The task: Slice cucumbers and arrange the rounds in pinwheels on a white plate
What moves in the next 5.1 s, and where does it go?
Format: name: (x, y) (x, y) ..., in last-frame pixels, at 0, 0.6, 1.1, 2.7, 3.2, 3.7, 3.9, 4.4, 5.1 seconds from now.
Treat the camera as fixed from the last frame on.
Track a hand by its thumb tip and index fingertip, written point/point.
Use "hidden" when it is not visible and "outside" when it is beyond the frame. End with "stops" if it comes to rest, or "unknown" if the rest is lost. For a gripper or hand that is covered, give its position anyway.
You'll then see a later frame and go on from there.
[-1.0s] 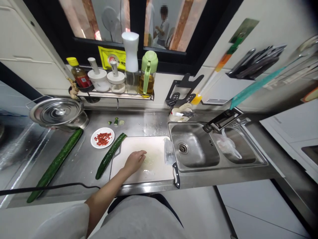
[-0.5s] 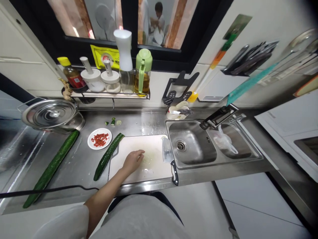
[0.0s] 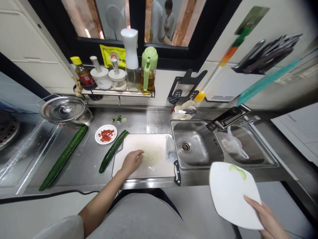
white square plate: (236, 195) (205, 186) (187, 158) (152, 125) stops
trimmed cucumber: (112, 151) (112, 151) (112, 151) (112, 151) (112, 151) (112, 151) (112, 151) (112, 150) (128, 159)
thin leftover cucumber slices: (238, 171) (186, 161) (151, 154) hidden hidden hidden (168, 137) stops
left hand: (141, 155)/(144, 153) (204, 164)/(209, 156) (151, 150)/(154, 153) unknown
right hand: (235, 187)/(234, 187) (211, 176)/(207, 173) (192, 150)/(191, 149) (161, 120)/(163, 117) (134, 126)/(133, 126) (164, 139)/(164, 140) (171, 152)/(173, 152) (173, 161)/(176, 156) (174, 162)/(174, 160)

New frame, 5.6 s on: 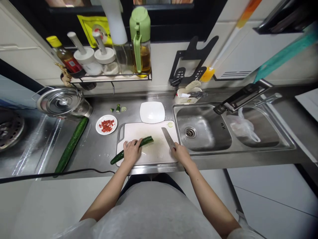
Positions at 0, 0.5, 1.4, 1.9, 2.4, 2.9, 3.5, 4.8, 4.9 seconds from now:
black-handled kitchen knife: (171, 145) (172, 144) (162, 143) (161, 143) (163, 142) (163, 142) (163, 140) stops
left hand: (140, 147)/(142, 138) (148, 143)/(150, 138) (147, 146)/(151, 140) stops
right hand: (174, 148)/(174, 147) (172, 148)/(172, 147) (161, 154)/(160, 153) (160, 155)/(157, 155) (161, 154)/(158, 154) (160, 154)/(157, 154) stops

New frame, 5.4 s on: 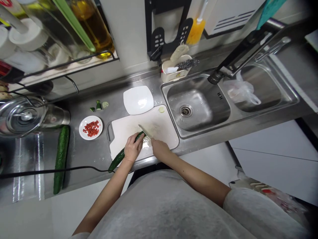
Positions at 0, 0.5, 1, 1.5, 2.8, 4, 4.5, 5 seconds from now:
black-handled kitchen knife: (149, 136) (156, 135) (161, 138) (160, 136) (150, 137) (148, 137) (147, 136) (149, 137)
cucumber round: hidden hidden (146, 134) (129, 123) (124, 124) stops
left hand: (142, 141)/(144, 134) (140, 140)/(139, 131) (146, 135)/(145, 132) (127, 124)/(128, 123) (141, 138)/(144, 134) stops
right hand: (156, 146)/(152, 144) (162, 141)/(158, 136) (163, 141)/(156, 134) (166, 140)/(162, 134) (157, 146)/(154, 144) stops

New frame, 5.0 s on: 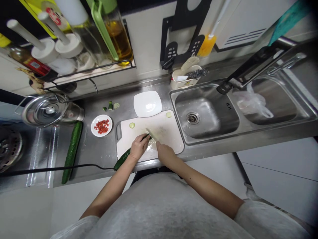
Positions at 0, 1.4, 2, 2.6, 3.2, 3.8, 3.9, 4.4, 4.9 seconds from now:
black-handled kitchen knife: (155, 139) (156, 139) (164, 138) (164, 140) (168, 137) (157, 140) (156, 140) stops
cucumber round: hidden hidden (151, 133) (142, 129) (134, 124) stops
left hand: (148, 140)/(151, 136) (148, 140)/(150, 135) (148, 136)/(147, 131) (139, 129)/(139, 129) (131, 124)/(133, 124) (147, 141)/(150, 137) stops
right hand: (161, 150)/(157, 146) (163, 147)/(160, 144) (168, 140)/(163, 135) (169, 143)/(165, 138) (173, 141)/(170, 137) (161, 147)/(161, 145) (161, 148)/(160, 146) (162, 151)/(158, 147) (160, 150)/(157, 148)

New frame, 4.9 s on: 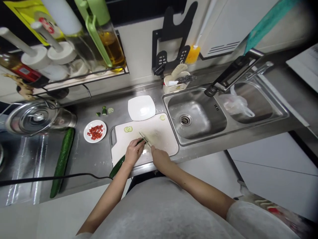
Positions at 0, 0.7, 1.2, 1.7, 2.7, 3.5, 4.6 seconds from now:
black-handled kitchen knife: (149, 143) (150, 143) (152, 146) (152, 145) (156, 145) (161, 143) (166, 136)
cucumber round: hidden hidden hidden hidden hidden (143, 140) (130, 129)
left hand: (143, 145)/(146, 141) (143, 145)/(146, 141) (143, 145)/(146, 141) (143, 145)/(146, 140) (143, 144)/(143, 138) (145, 139)/(145, 137) (129, 128)/(129, 128)
right hand: (155, 153)/(153, 151) (156, 154)/(153, 151) (157, 156)/(154, 152) (160, 158)/(155, 154) (162, 150)/(159, 147) (164, 145)/(159, 138) (169, 141)/(167, 139)

